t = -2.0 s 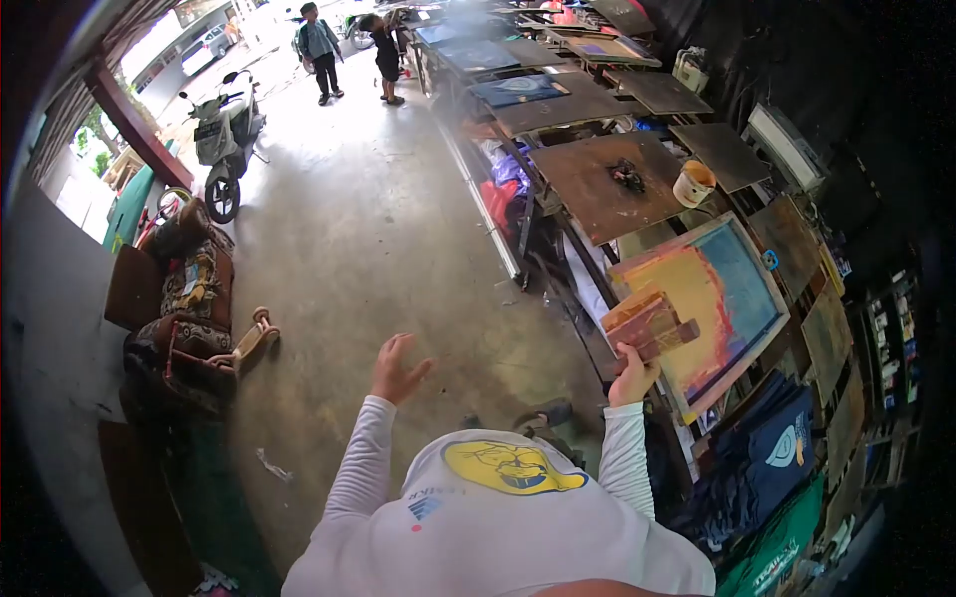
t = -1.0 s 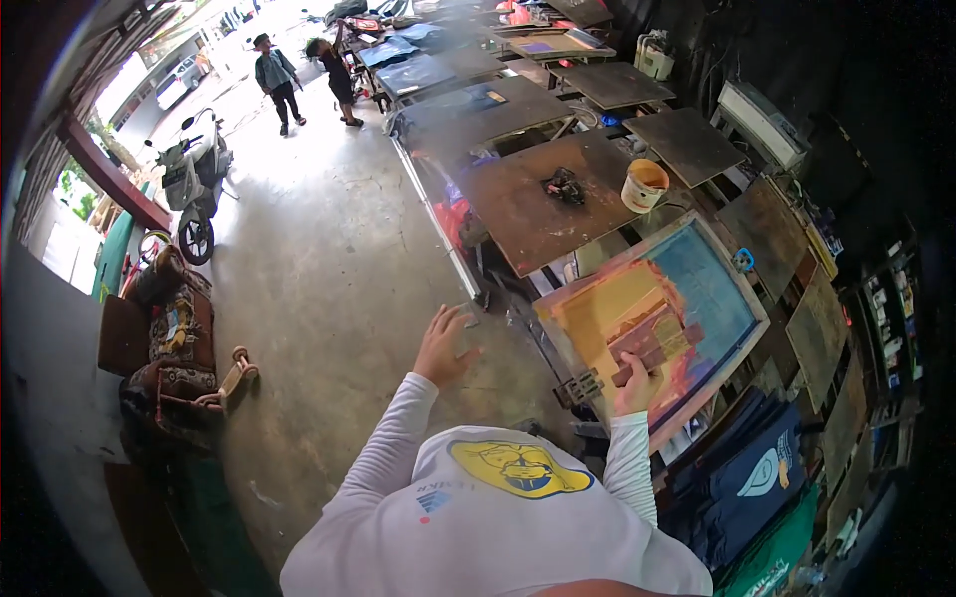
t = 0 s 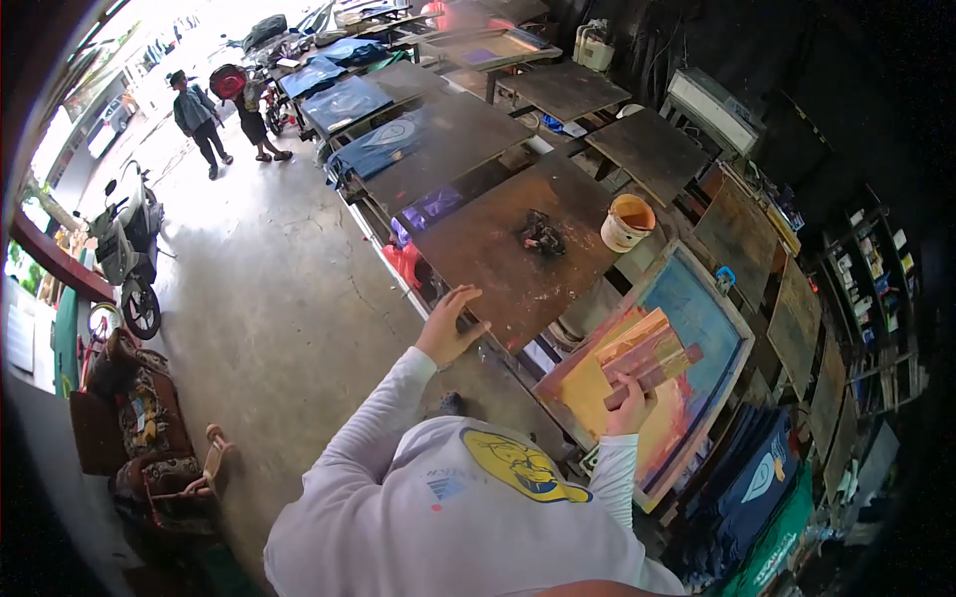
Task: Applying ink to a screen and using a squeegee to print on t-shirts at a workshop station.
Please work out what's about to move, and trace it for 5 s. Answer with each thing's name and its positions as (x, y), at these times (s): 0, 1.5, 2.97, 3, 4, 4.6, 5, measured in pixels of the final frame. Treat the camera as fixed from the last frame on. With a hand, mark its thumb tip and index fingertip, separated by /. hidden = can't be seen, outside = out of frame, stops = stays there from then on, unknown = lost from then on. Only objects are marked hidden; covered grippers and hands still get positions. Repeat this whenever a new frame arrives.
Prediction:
wooden squeegee: (645, 357) (695, 463) (651, 411) (648, 410) (662, 373) (650, 358) (664, 332)
left hand: (486, 326)/(478, 290) (632, 388)/(647, 358) (670, 395)/(688, 402) (665, 396)/(684, 404) (643, 307)/(657, 304) (616, 305)/(633, 300) (597, 326)/(613, 316)
right hand: (625, 377)/(636, 367) (677, 467)/(683, 461) (624, 425)/(629, 433) (622, 424)/(627, 432) (650, 389)/(657, 394) (639, 383)/(648, 379) (663, 349)/(671, 345)

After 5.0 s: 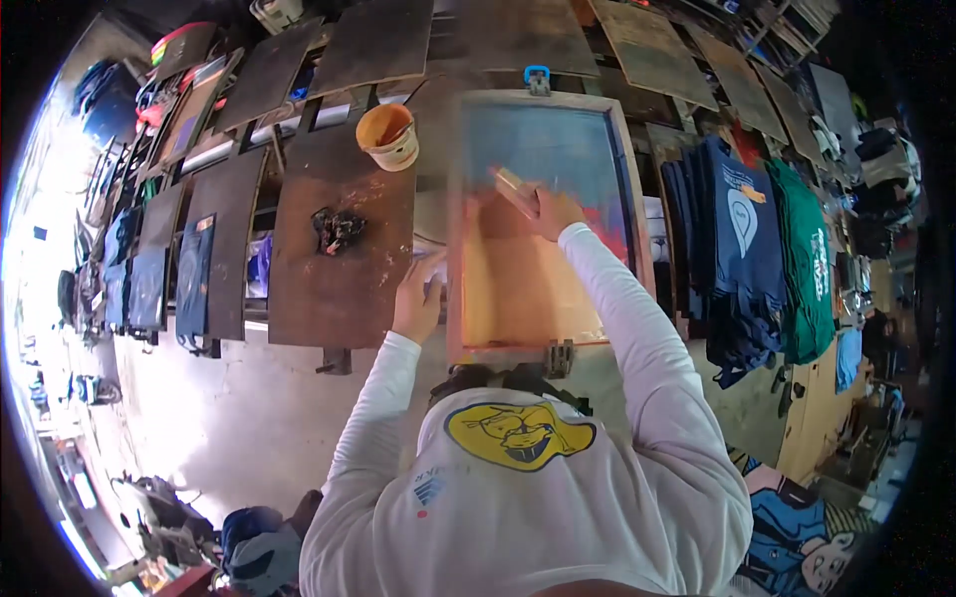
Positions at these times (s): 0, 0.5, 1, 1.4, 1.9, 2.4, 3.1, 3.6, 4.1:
wooden squeegee: (518, 194) (507, 220) (503, 232) (511, 197) (506, 198) (511, 195) (512, 187) (511, 285) (504, 197)
left hand: (437, 277)/(442, 254) (455, 301)/(453, 278) (455, 323)/(450, 299) (466, 323)/(456, 301) (493, 210)/(484, 176) (499, 204)/(490, 190) (505, 199)/(491, 182) (499, 299)/(487, 288) (499, 210)/(483, 195)
right hand: (531, 210)/(538, 197) (524, 234)/(525, 219) (534, 240)/(530, 229) (532, 208)/(528, 192) (527, 210)/(522, 195) (527, 207)/(534, 198) (519, 198)/(534, 186) (522, 293)/(532, 277) (516, 207)/(526, 193)

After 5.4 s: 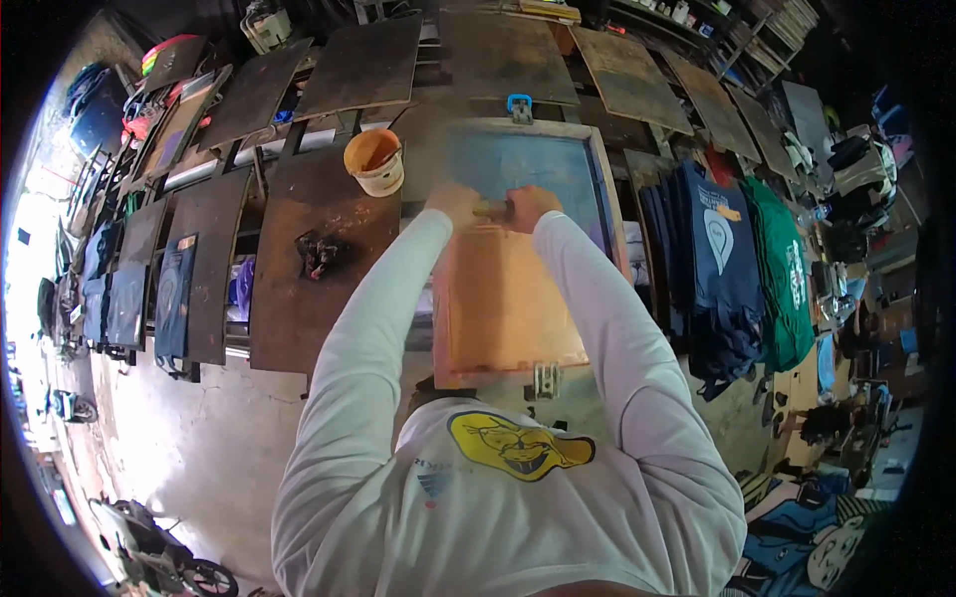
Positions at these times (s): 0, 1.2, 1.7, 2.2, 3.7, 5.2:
wooden squeegee: (491, 210) (496, 301) (571, 318) (591, 309) (543, 313) (613, 311)
left hand: (487, 222)/(474, 208) (499, 305)/(489, 294) (532, 336)/(529, 300) (569, 303)/(611, 290) (536, 302)/(545, 293) (602, 298)/(616, 300)
right hand: (499, 223)/(516, 209) (507, 308)/(516, 295) (569, 347)/(581, 335) (568, 313)/(578, 304) (544, 332)/(549, 327) (605, 323)/(613, 325)

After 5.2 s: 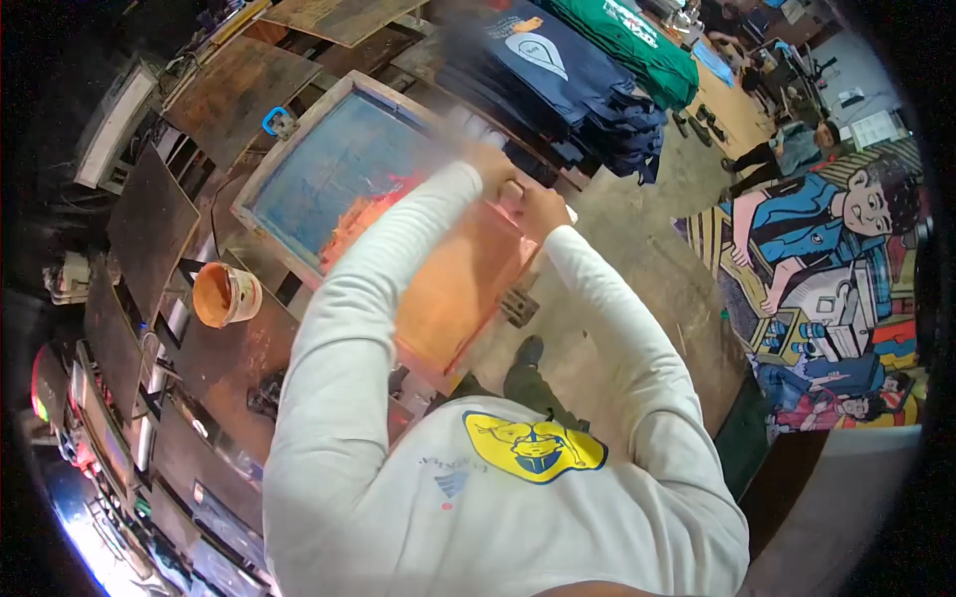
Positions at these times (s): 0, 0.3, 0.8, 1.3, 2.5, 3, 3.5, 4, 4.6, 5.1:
wooden squeegee: (509, 196) (496, 216) (488, 215) (433, 284) (384, 244) (420, 262) (423, 283) (392, 254) (442, 314) (413, 291)
left hand: (490, 194)/(503, 184) (484, 214)/(489, 208) (465, 217)/(469, 205) (423, 284)/(422, 275) (389, 257)/(375, 259) (420, 273)/(401, 271) (423, 292)/(400, 278) (383, 265)/(366, 254) (447, 328)/(427, 322) (421, 298)/(399, 291)
right hand: (512, 212)/(520, 206) (504, 234)/(514, 230) (481, 232)/(502, 227) (451, 296)/(457, 290) (400, 235)/(399, 230) (436, 256)/(432, 248) (439, 275)/(436, 263) (405, 257)/(408, 243) (463, 320)/(456, 302) (434, 296)/(424, 276)

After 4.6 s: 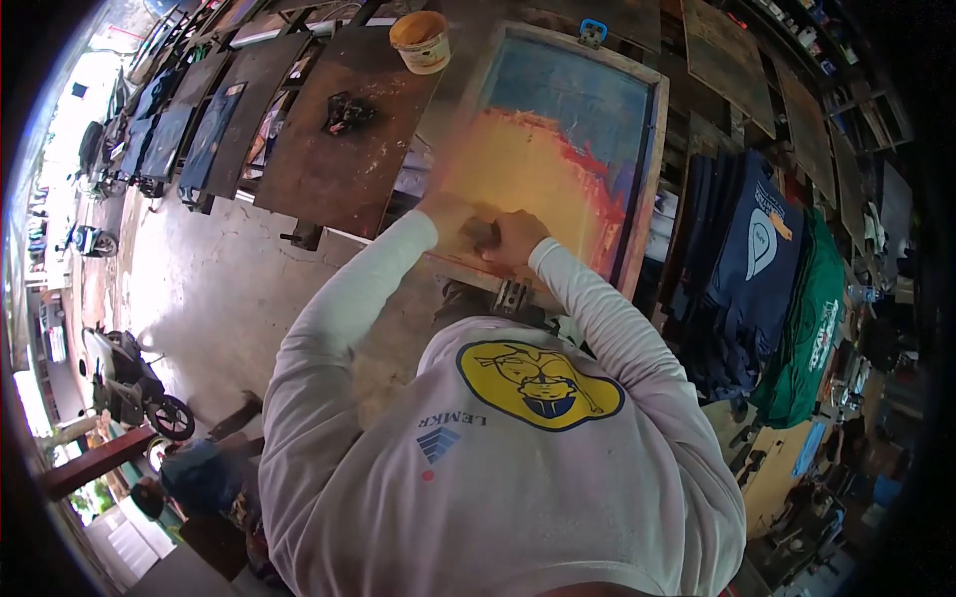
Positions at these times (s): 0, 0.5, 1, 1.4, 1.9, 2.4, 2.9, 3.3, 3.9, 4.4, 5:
wooden squeegee: (480, 233) (492, 198) (498, 188) (492, 215) (500, 222) (501, 223) (499, 224) (498, 224) (522, 162) (497, 231) (516, 173)
left hand: (468, 242)/(467, 222) (488, 208)/(487, 188) (485, 182)/(486, 163) (495, 229)/(499, 206) (485, 232)/(482, 212) (485, 232)/(483, 211) (483, 234)/(479, 212) (483, 232)/(478, 214) (511, 158)/(509, 140) (475, 220)/(478, 214) (497, 159)/(504, 149)
right hand: (481, 252)/(496, 242) (494, 216)/(510, 203) (515, 195)/(520, 195) (504, 232)/(511, 221) (581, 498)/(596, 415) outside/(590, 452) outside/(634, 507) (665, 448)/(666, 355) (535, 176)/(545, 169) (512, 243)/(521, 237) (529, 181)/(542, 176)

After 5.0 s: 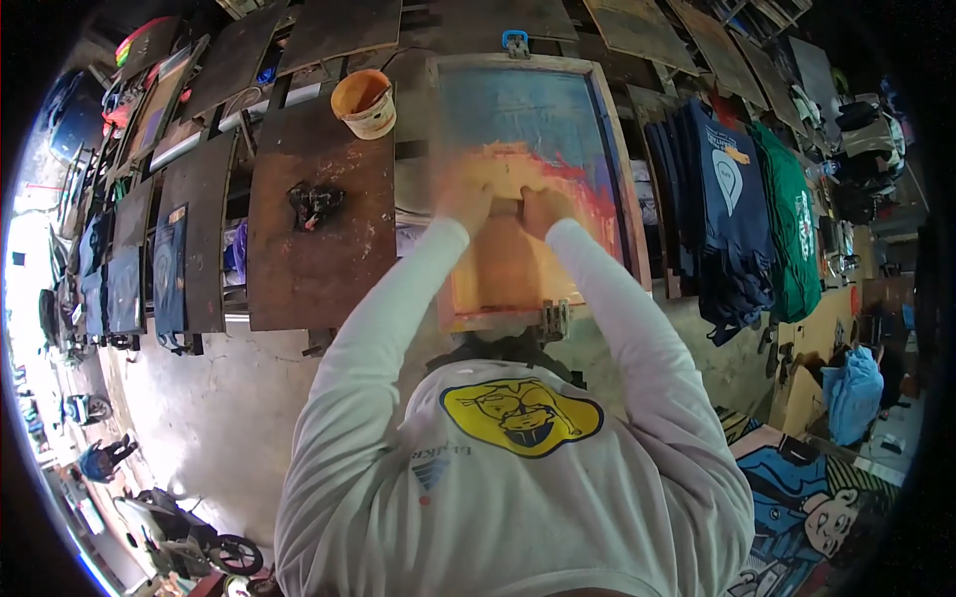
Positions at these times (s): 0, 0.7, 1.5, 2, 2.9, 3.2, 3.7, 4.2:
wooden squeegee: (505, 206) (531, 173) (570, 216) (468, 244) (461, 249) (488, 248) (534, 237) (471, 240)
left hand: (484, 199)/(484, 187) (526, 182)/(516, 153) (550, 212)/(560, 193) (457, 243)/(477, 221) (451, 245)/(470, 222) (478, 236)/(495, 209) (523, 218)/(540, 208) (466, 240)/(485, 213)
right hand: (520, 209)/(529, 200) (548, 186)/(554, 180) (572, 241)/(578, 244) (465, 279)/(475, 283) (467, 276)/(477, 277) (493, 264)/(507, 261) (535, 262)/(549, 266) (474, 265)/(490, 263)

